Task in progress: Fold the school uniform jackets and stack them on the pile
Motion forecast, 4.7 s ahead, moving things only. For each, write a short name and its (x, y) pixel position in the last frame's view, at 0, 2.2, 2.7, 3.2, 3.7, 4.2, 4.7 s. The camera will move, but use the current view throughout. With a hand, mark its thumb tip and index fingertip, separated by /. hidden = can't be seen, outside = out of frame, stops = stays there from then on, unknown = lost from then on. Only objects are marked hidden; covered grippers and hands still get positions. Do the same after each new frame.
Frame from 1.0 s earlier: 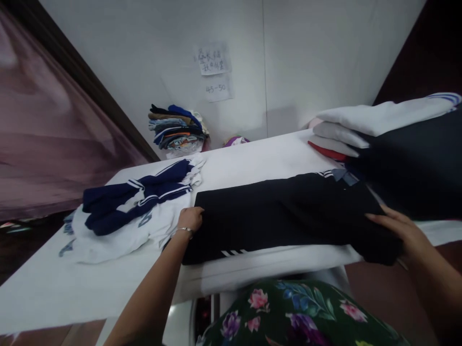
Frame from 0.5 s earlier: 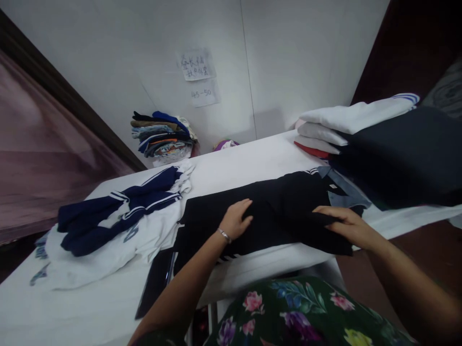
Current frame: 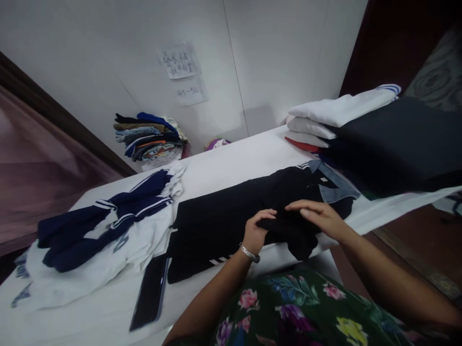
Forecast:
black jacket with white stripes and grey collar: (256, 211) (262, 211) (266, 213) (262, 213) (255, 213) (259, 213) (263, 211)
right hand: (299, 212)/(289, 208) (313, 188)/(306, 187) (297, 169)/(298, 170) (293, 167)/(293, 167) (274, 181)/(274, 174) (288, 174)/(290, 168) (279, 205)/(268, 194)

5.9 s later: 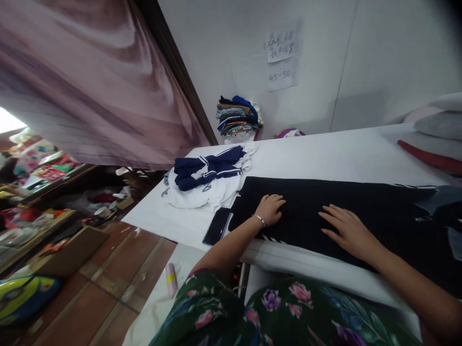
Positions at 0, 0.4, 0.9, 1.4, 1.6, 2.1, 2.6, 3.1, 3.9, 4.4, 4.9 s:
black jacket with white stripes and grey collar: (332, 213) (330, 211) (332, 213) (332, 215) (331, 216) (336, 219) (323, 217) (309, 211) (325, 218) (335, 220) (331, 218)
left hand: (280, 213)/(286, 202) (274, 209)/(279, 204) (247, 189)/(243, 187) (243, 191)/(241, 192) (245, 190)/(241, 188) (259, 194)/(253, 186) (250, 187)/(249, 184) (278, 196)/(274, 185) (280, 198)/(276, 188) (262, 187)/(257, 182) (253, 187)/(244, 191)
right hand: (325, 228)/(318, 216) (334, 226)/(327, 223) (322, 231)/(316, 218) (319, 223)/(312, 220) (318, 226)/(310, 220) (319, 220)/(313, 211) (326, 217)/(325, 202) (353, 186)/(364, 176) (388, 192)/(401, 185) (312, 214)/(313, 201) (314, 214)/(314, 201)

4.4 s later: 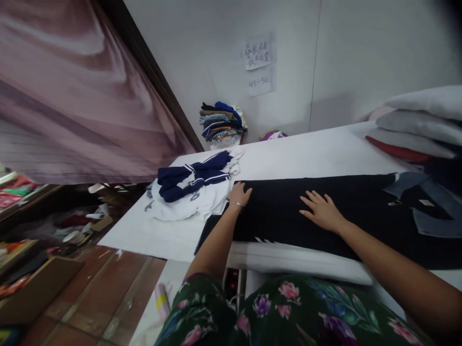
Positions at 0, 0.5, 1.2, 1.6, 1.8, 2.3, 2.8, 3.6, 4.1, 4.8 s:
black jacket with white stripes and grey collar: (321, 213) (318, 212) (323, 212) (321, 213) (321, 213) (319, 213) (318, 213) (320, 213) (319, 213) (359, 212)
left hand: (251, 189)/(246, 185) (242, 191)/(234, 195) (236, 189)/(230, 188) (233, 217)/(234, 214) (234, 226)/(240, 219) (237, 214)/(239, 212) (241, 197)/(231, 196) (241, 198)/(236, 196) (244, 194)/(241, 183) (346, 160)/(333, 144)
right hand: (301, 210)/(300, 198) (302, 210)/(301, 198) (304, 209)/(303, 196) (290, 238)/(283, 229) (290, 245)/(283, 235) (295, 244)/(289, 241) (300, 242)/(295, 225) (296, 237)/(294, 219) (292, 230)/(289, 211) (352, 185)/(338, 175)

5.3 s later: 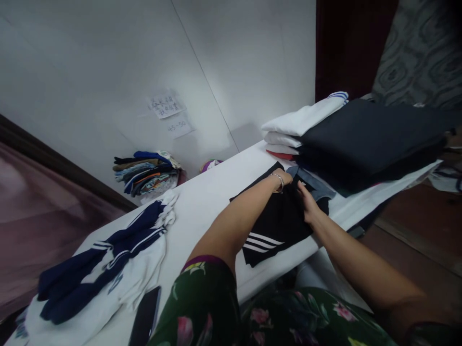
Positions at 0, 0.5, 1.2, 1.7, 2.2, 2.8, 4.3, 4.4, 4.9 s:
black jacket with white stripes and grey collar: (278, 216) (283, 208) (284, 212) (283, 210) (289, 207) (249, 219) (246, 223) stops
left hand: (292, 183)/(286, 177) (304, 165)/(298, 172) (269, 205)/(262, 195) (263, 202)/(258, 195) unknown
right hand: (296, 182)/(280, 186) (304, 177)/(300, 172) (278, 210)/(273, 193) (297, 200)/(297, 190) (309, 187)/(312, 180) (275, 206)/(277, 196) (290, 227)/(278, 226) (291, 227)/(278, 226) (284, 238)/(270, 228)

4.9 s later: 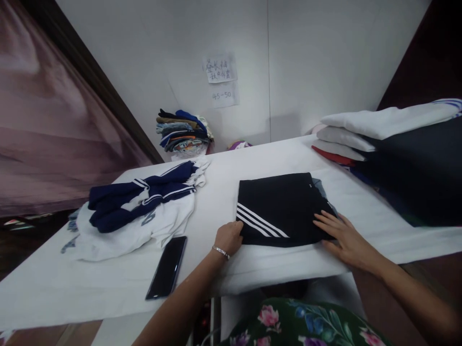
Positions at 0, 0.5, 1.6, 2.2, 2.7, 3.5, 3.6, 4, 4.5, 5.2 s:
left hand: (237, 237)/(240, 234) (260, 212)/(252, 199) (265, 192)/(256, 186) (252, 186)/(249, 182) unknown
right hand: (323, 239)/(310, 223) (274, 199)/(277, 187) (293, 184)/(299, 177) (316, 192)/(317, 184) (338, 220)/(343, 207) (327, 218)/(336, 198) (332, 215)/(343, 197) (345, 226)/(352, 215) (350, 250)/(343, 241) (332, 234)/(321, 228)

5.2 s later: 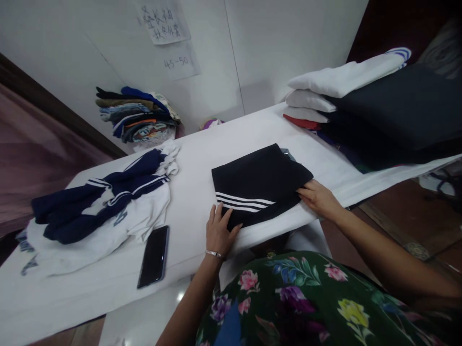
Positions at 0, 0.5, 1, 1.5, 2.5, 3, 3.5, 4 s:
left hand: (238, 223)/(233, 210) (235, 217)/(237, 210) (245, 221)/(238, 207) (243, 217)/(240, 207) (231, 219)/(238, 211) (234, 219)/(240, 211) (234, 227)/(249, 214) (239, 229)/(249, 213)
right hand: (300, 194)/(291, 191) (301, 198)/(295, 193) (297, 191)/(294, 193) (296, 193)/(293, 191) (294, 195)/(293, 190) (296, 190)/(290, 181) (306, 185)/(303, 171) (282, 189)/(279, 175)

